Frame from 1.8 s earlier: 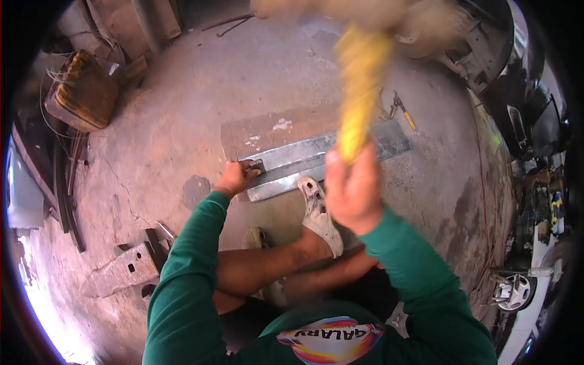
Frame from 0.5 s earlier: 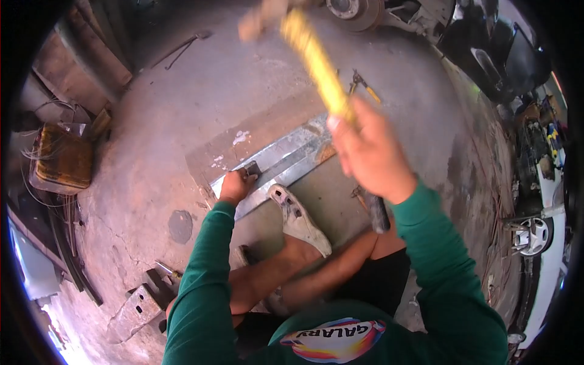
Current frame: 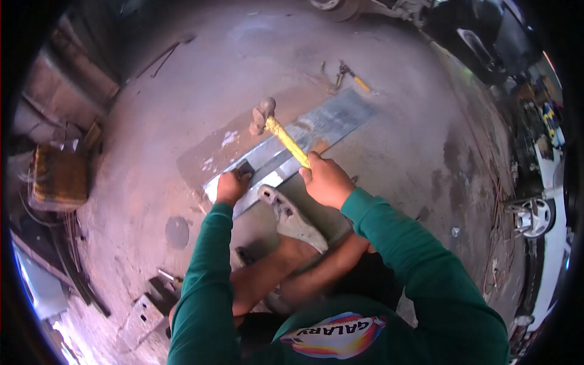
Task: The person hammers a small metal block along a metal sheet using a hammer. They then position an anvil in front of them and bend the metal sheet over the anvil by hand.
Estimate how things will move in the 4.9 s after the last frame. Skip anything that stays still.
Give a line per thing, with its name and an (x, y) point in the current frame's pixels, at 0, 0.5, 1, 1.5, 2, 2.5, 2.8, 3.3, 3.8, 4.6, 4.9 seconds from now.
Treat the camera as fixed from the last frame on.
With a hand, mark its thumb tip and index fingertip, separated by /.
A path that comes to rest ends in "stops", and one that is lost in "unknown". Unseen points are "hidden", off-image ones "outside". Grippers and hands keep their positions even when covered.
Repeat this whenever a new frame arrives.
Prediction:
large yellow-handled hammer: (294, 149) (359, 67) (330, 131) (345, 113) (306, 151) (417, 72) (324, 141) (432, 94) (365, 118) (394, 147) (393, 176)
small metal block: (245, 170) (258, 161) (269, 156) (269, 150) (270, 149) (280, 144) (281, 144) (291, 136) (299, 133) (277, 138) (204, 203)
left hand: (251, 175)/(241, 178) (263, 166)/(253, 167) (275, 159)/(269, 156) (273, 155)/(263, 157) (274, 156)/(263, 157) (283, 149)/(273, 150) (285, 147)/(274, 150) (295, 141)/(284, 143) (303, 138)/(292, 139) (279, 145)/(271, 141) (212, 204)/(212, 204)
right hand: (303, 169)/(312, 165) (323, 114)/(334, 105) (341, 152)/(348, 153) (355, 132)/(361, 137) (324, 168)/(328, 163) (403, 54)/(403, 61) (339, 147)/(344, 143) (430, 48)/(428, 54) (379, 129)/(382, 132) (409, 163)/(412, 159) (399, 180)/(402, 169)

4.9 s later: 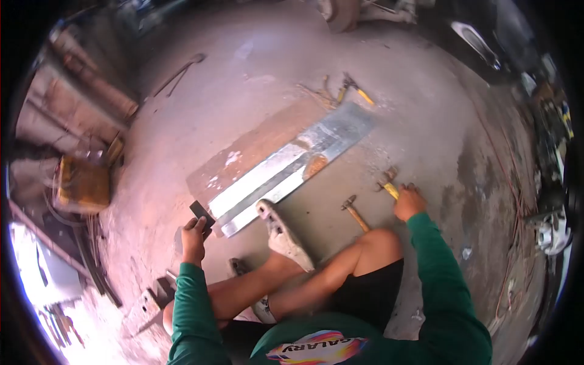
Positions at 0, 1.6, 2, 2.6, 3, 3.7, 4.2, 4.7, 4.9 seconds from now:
large yellow-handled hammer: (394, 193) (404, 205) (392, 165) (394, 183) (371, 32) (376, 32) (337, 94) (337, 137) (363, 92)
small metal block: (202, 214) (181, 245) (195, 194) (262, 173) (264, 172) (280, 160) (284, 156) (296, 150) (304, 143)
long metal sheet: (292, 167) (261, 187) stops
left hand: (208, 216)/(209, 216) (189, 249)/(187, 252) (203, 199)/(207, 196) (266, 178)/(261, 173) (268, 176)/(263, 171) (283, 166)/(277, 164) (290, 159)/(282, 159) (300, 153)/(292, 152) (309, 147)/(300, 145)
right hand: (396, 198)/(401, 186) (311, 175)/(319, 170) (377, 179)/(387, 167) (398, 198)/(401, 197) (324, 81)/(315, 85) (352, 44)/(339, 67) (342, 107)/(348, 123) (342, 146)/(348, 151) (370, 104)/(374, 117)

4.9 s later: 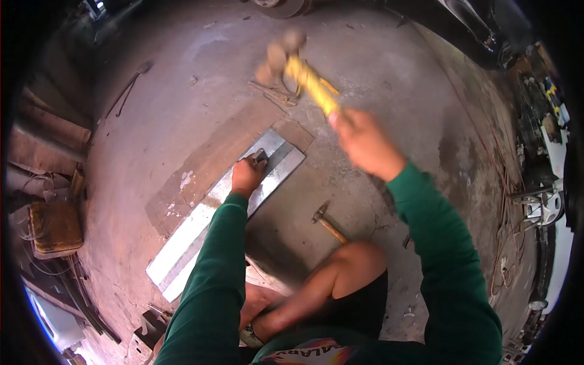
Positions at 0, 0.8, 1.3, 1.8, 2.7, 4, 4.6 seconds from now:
large yellow-handled hammer: (321, 95) (375, 54) (362, 153) (369, 205) (310, 129) (265, 173) (237, 204)
small metal block: (259, 158) (277, 142) (257, 157) (198, 282) (203, 270) (220, 274) (220, 274)
left hand: (265, 162)/(256, 161) (282, 145)/(270, 149) (264, 163)/(252, 164) (206, 288)/(199, 284) (209, 280)/(202, 277) (207, 272)/(189, 255) (209, 274)/(187, 254)
right hand: (330, 114)/(337, 130) (372, 78)/(373, 97) (377, 176)/(382, 172) (383, 230)/(385, 220) (314, 150)/(320, 158) (266, 194)/(278, 194) (235, 221)/(248, 217)

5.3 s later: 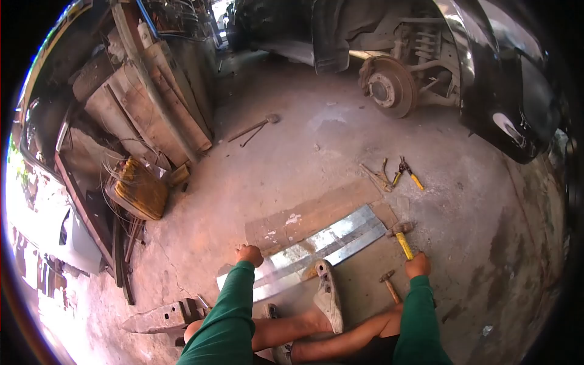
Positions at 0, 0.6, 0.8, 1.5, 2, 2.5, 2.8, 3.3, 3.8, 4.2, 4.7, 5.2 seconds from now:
long metal sheet: (308, 255) (299, 242) (297, 235) (320, 280) (328, 267) (328, 264) (323, 269) (325, 269) (325, 272) (322, 265) (331, 268) (311, 271)
left hand: (264, 262)/(257, 254) (259, 246)/(251, 245) (268, 231)/(259, 229) (319, 349)/(319, 334) (295, 299)/(277, 299) (313, 292)/(301, 297) (316, 293)/(308, 295) (321, 303)/(314, 301) (292, 306)/(308, 309) (281, 302)/(301, 305) (289, 306)/(305, 308) (270, 295)/(292, 294)
right hand: (407, 261)/(416, 257) (383, 262)/(394, 254) (370, 265)/(369, 266) (356, 288)/(338, 284) (363, 285)/(347, 278) (358, 283)/(345, 276) (353, 281)/(340, 276) (352, 288)/(333, 281) (314, 284)/(313, 277) (289, 277)/(291, 272) (301, 279)/(302, 271) (273, 277)/(275, 273)

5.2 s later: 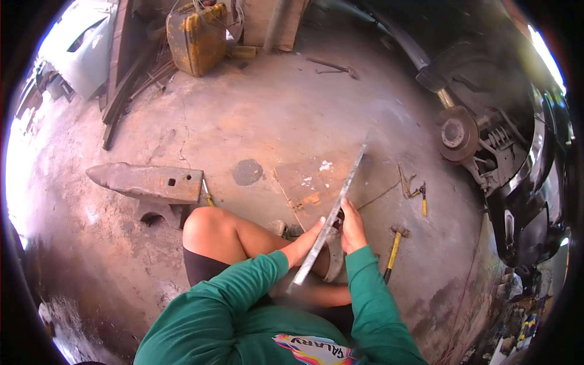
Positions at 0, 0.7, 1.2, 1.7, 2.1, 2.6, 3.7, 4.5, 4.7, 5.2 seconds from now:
left hand: (323, 216)/(334, 226) (315, 197)/(332, 209) (327, 229)/(329, 238) (325, 233)/(321, 237) (326, 234)/(321, 235) (323, 234)/(321, 234) (320, 235)/(317, 233) (322, 236)/(320, 233) (322, 235)/(320, 233) (320, 238)/(317, 236)
right hand: (342, 202)/(338, 200) (335, 250)/(323, 245) (338, 258)/(327, 255) (337, 258)/(324, 256) (336, 258)/(323, 256) unknown

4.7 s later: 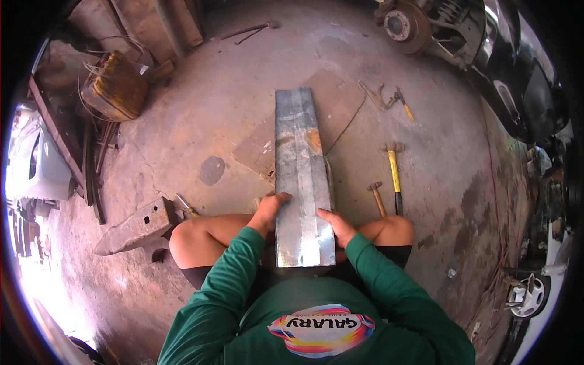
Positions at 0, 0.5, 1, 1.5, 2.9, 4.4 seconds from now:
left hand: (289, 196)/(291, 192) (290, 199)/(291, 197) (288, 195)/(290, 192) (288, 195)/(289, 194) (288, 198)/(285, 194) (116, 256)/(99, 238)

